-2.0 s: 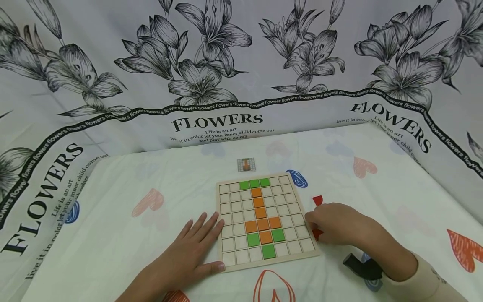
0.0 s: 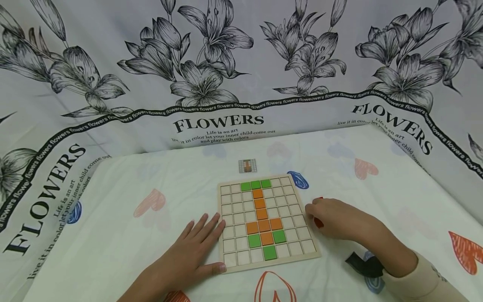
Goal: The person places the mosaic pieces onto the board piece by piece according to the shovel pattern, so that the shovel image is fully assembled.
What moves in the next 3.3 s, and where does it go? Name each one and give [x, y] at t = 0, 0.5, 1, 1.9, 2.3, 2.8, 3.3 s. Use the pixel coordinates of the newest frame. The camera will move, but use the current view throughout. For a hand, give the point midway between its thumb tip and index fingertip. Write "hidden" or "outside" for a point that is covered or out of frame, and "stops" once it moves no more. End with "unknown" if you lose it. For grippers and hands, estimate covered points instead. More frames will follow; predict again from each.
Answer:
red quarter-circle mosaic piece: [318, 222] [315, 223] [306, 230] [286, 242] hidden hidden hidden
right hand: [311, 227] [309, 228] [297, 237] [277, 249] [265, 254] [254, 261] [250, 263]

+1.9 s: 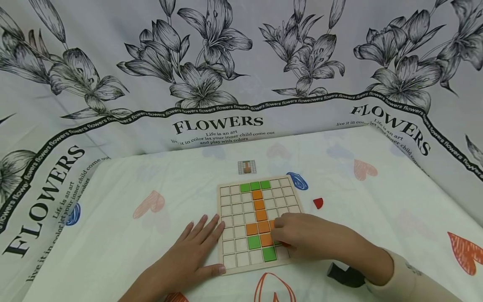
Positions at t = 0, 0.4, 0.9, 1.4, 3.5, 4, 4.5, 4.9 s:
red quarter-circle mosaic piece: [285, 243] hidden hidden hidden [257, 256] stops
right hand: [277, 250] [264, 255] [254, 262] [249, 264] [313, 211] [312, 214] [310, 212] [311, 216]

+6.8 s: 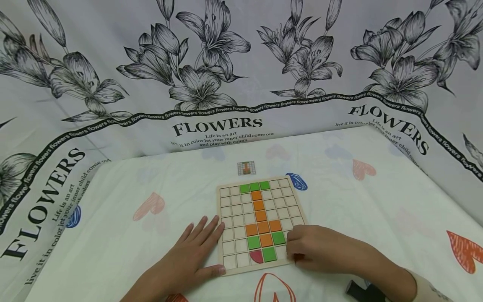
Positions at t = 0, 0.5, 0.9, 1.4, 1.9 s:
red quarter-circle mosaic piece: [299, 257] [292, 256] [287, 255] [280, 254] [281, 251]
right hand: [291, 265] [279, 264] [275, 263] [275, 260] unknown

